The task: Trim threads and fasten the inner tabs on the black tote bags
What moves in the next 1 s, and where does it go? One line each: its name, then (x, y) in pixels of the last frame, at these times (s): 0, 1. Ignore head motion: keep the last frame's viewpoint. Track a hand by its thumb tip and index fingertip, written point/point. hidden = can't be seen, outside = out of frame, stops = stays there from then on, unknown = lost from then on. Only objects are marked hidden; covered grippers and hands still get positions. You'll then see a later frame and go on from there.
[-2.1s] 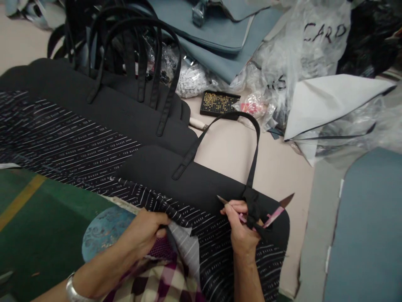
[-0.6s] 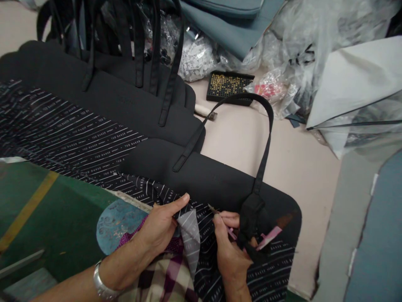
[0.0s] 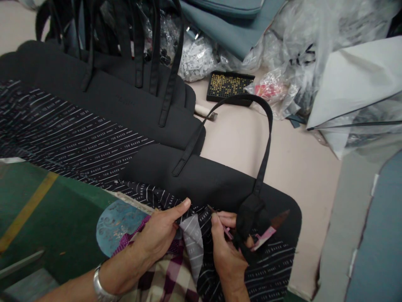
left hand: (194, 199)/(196, 201) (193, 197)/(192, 191)

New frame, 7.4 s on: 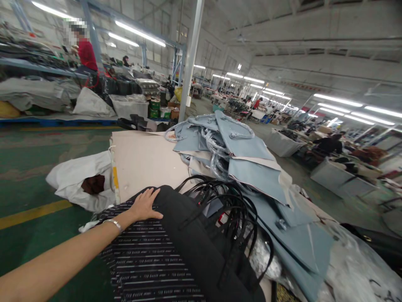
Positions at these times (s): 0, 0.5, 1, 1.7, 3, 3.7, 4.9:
black tote panel with striped lining: (176, 252) (169, 244) (169, 243) (172, 257) stops
clear plastic bag of black fasteners: hidden hidden (245, 233) (254, 236) outside outside outside
left hand: (161, 215)/(158, 190) (161, 204)/(161, 185) (173, 227)/(177, 210) (179, 234)/(180, 215) outside outside outside

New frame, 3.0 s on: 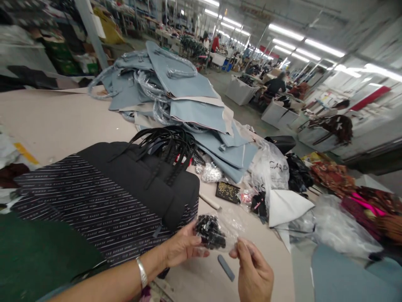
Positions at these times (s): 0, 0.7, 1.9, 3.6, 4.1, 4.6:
clear plastic bag of black fasteners: (214, 232) (218, 261) (211, 274) (207, 261) (206, 251) (208, 249)
left hand: (202, 241)/(208, 223) (215, 270)/(211, 254) (206, 270)/(210, 266) (203, 254)/(203, 254) (205, 239)/(202, 244) (205, 230)/(202, 238)
right hand: (239, 244)/(234, 247) (279, 279)/(269, 270) (217, 284)/(210, 264) (213, 259)/(209, 254) (211, 251)/(209, 255) (207, 250)/(205, 246)

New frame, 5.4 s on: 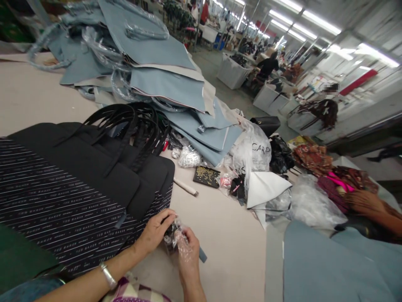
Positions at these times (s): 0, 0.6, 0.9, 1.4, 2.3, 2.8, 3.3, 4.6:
clear plastic bag of black fasteners: (176, 233) (174, 239) (177, 240) (175, 242) (160, 238) (155, 249) (151, 254) (143, 239)
small cluster of black fasteners: hidden hidden hidden (184, 244) (198, 229) stops
single black fastener: hidden hidden hidden hidden hidden hidden (157, 249) (173, 231)
left hand: (174, 216)/(176, 222) (173, 217)/(174, 225) (174, 223)/(177, 227) (175, 222)/(173, 224) (162, 216)/(160, 223) (159, 221)/(157, 229) (157, 226)/(154, 235) (146, 213)/(143, 222)
right hand: (177, 233)/(174, 234) (177, 234)/(176, 236) (177, 244)/(178, 233) (172, 243)/(175, 238) (165, 245)/(162, 233) (162, 248)/(156, 243) (159, 254)/(152, 254) (167, 234)/(170, 228)

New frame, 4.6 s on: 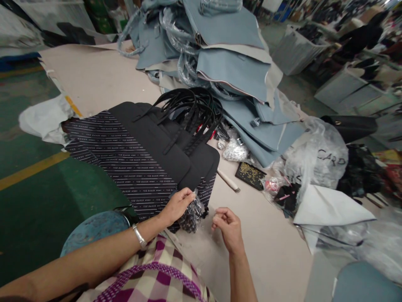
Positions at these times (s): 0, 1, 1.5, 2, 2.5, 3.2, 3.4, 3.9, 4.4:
clear plastic bag of black fasteners: (192, 215) (194, 215) (196, 221) (193, 231) (193, 238) (186, 238) (185, 222) (183, 210) (191, 186)
single black fastener: (217, 218) (223, 182) (223, 182) (223, 182) (223, 182) (223, 182) (223, 182) (223, 182) hidden
handful of black fasteners: hidden hidden hidden hidden hidden hidden (200, 226) (212, 213) (221, 193)
left hand: (196, 194)/(192, 201) (199, 192)/(192, 199) (200, 195)/(196, 202) (196, 202)/(193, 210) (196, 211)/(193, 218) (195, 205)/(192, 211) (194, 198)/(188, 205) (190, 179)/(184, 188) (189, 164)/(186, 171)
right hand: (212, 218)/(214, 214) (229, 201)/(228, 195) (208, 228)/(202, 225) (196, 231)/(191, 223) (189, 236)/(189, 229) (189, 228)/(186, 227) (187, 226)/(187, 218) (208, 208)/(207, 205) (218, 195)/(222, 190)

